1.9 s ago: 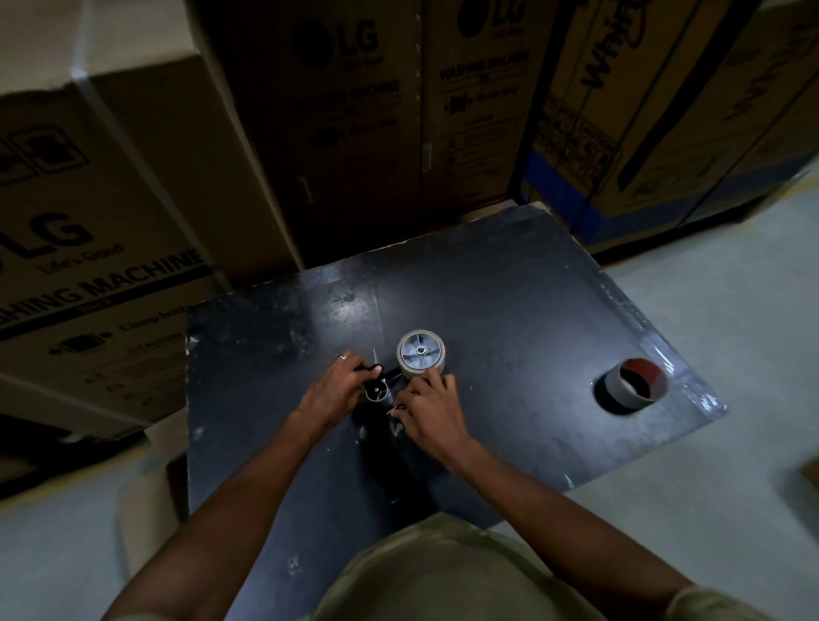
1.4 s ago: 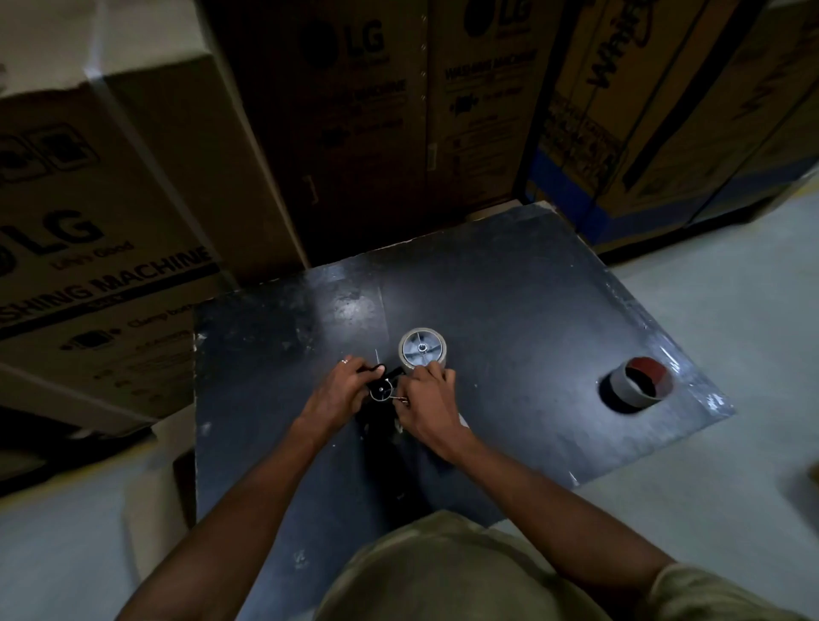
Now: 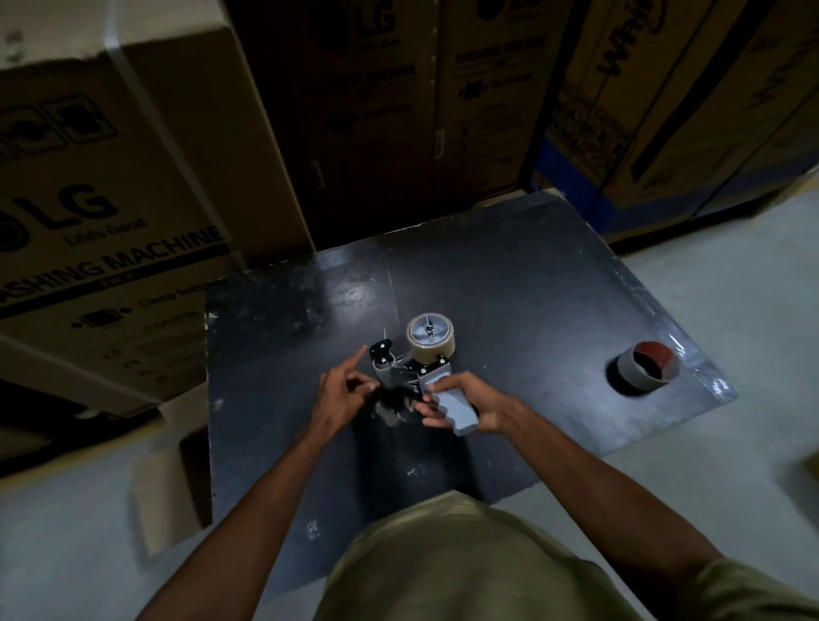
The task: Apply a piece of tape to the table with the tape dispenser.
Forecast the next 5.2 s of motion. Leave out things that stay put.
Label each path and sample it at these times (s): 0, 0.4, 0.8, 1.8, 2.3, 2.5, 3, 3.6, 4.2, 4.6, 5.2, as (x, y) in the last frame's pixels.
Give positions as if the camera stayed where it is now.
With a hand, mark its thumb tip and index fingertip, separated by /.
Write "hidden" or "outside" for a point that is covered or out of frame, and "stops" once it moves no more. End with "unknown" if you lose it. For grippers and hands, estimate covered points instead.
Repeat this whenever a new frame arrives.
grey tape dispenser with tape roll: (421, 364) (416, 382) (410, 387) (443, 361) (452, 354) (444, 349) (421, 354) (412, 366) (408, 375) (423, 405) (425, 405)
left hand: (375, 390)/(366, 346) (362, 415)/(366, 363) (352, 419)/(362, 372) (373, 392)/(383, 385) (382, 380)/(394, 375) (379, 370)/(390, 365) (371, 360)/(384, 344) (368, 384)/(376, 369) (371, 386)/(374, 370) (370, 385)/(383, 351) (383, 406)/(393, 380)
right hand: (428, 391)/(425, 398) (424, 407)/(425, 417) (420, 412)/(422, 421) (443, 394)/(445, 402) (441, 390)/(441, 399) (437, 388)/(436, 398) (420, 398)/(425, 416) (415, 414)/(423, 421) (416, 424)/(434, 427) (429, 462)/(443, 474) (429, 457)/(437, 470)

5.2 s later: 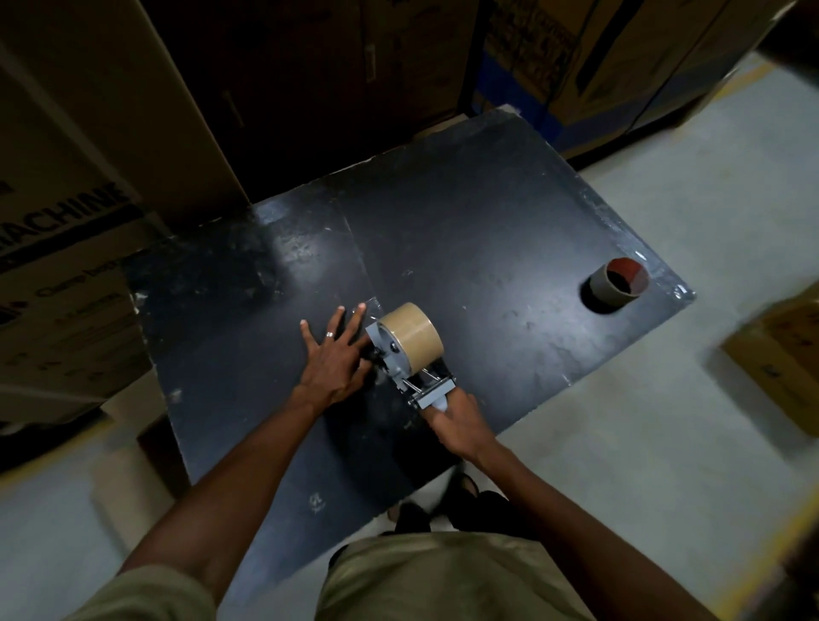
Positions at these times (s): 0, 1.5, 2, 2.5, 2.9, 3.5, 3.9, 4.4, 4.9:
grey tape dispenser with tape roll: (413, 356) (450, 414) (476, 451) (477, 451) (476, 450) (504, 488) (499, 489) (499, 490) (491, 487)
left hand: (367, 364)/(372, 334) (399, 418)/(407, 376) (390, 427)/(412, 371) (435, 493)/(427, 424) (433, 496)/(429, 422) (436, 498)/(443, 409) (435, 497)/(443, 409) (435, 502)/(444, 411) (435, 503)/(445, 412)
right hand: (425, 406)/(435, 418) (458, 469)/(473, 481) (482, 505)/(490, 512) (481, 513)/(488, 521) (486, 512)/(498, 522) (517, 562)/(535, 577) (517, 560)/(528, 573) (517, 564)/(528, 580) (512, 554)/(516, 568)

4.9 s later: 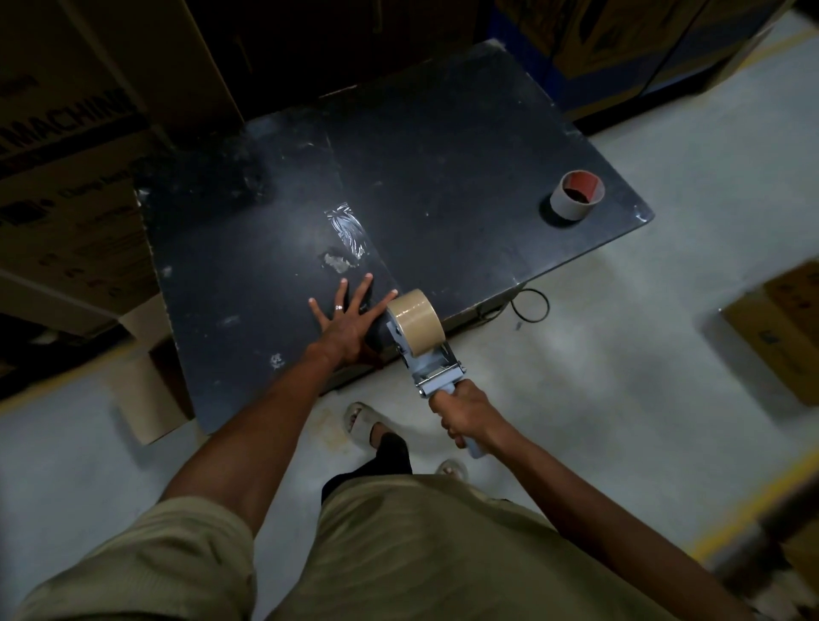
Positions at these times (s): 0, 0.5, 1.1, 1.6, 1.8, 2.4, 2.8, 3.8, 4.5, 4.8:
grey tape dispenser with tape roll: (422, 346) (427, 355) (474, 351) (487, 323) (496, 317) (498, 310) (490, 303) (479, 296) (446, 210) (405, 181)
left hand: (380, 371)/(393, 291) (380, 371)/(393, 291) (376, 374)/(389, 288) (426, 327)/(421, 289) (437, 319)/(431, 290) (437, 325)/(426, 293) (419, 322)/(421, 300) (415, 314)/(430, 308) (387, 235)/(391, 228) (341, 204)/(345, 200)
right hand: (435, 401)/(437, 412) (435, 406)/(438, 423) (475, 400)/(476, 410) (480, 355)/(477, 368) (487, 348)/(483, 360) (489, 342)/(483, 355) (481, 333)/(473, 345) (468, 326)/(459, 339) (433, 236)/(421, 250) (395, 202)/(384, 219)

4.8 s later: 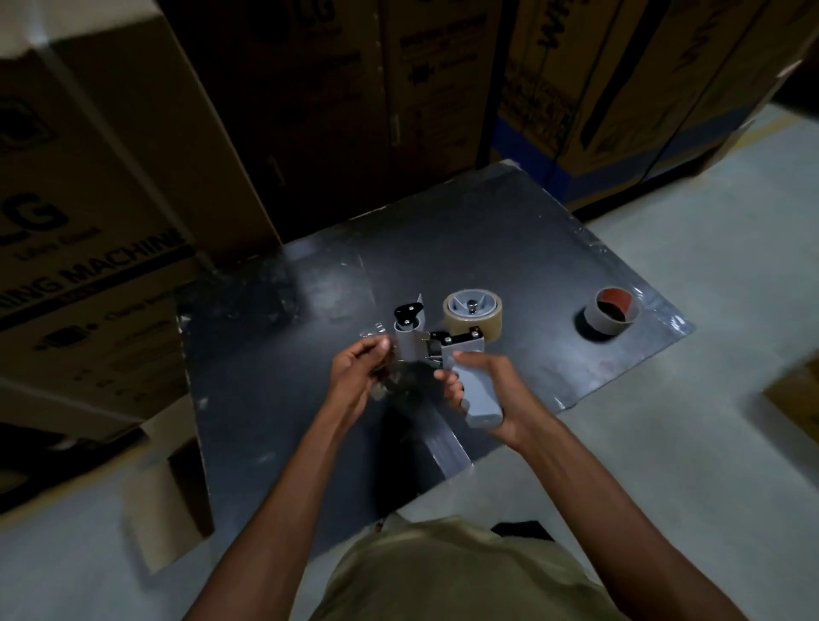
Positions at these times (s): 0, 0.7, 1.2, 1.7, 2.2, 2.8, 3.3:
grey tape dispenser with tape roll: (457, 338) (414, 296) (445, 281) (473, 275) (491, 285) (472, 256) (434, 243)
left hand: (387, 348)/(390, 343) (350, 302)/(350, 292) (368, 278)/(370, 271) (391, 269)/(393, 259) (409, 279)/(418, 271) (348, 301)/(349, 296) (351, 303)/(354, 299)
right hand: (448, 360)/(436, 375) (423, 303)/(408, 324) (458, 288)/(441, 307) (487, 286)/(471, 308) (522, 293)/(501, 316) (485, 265)/(476, 281) (434, 261)/(430, 270)

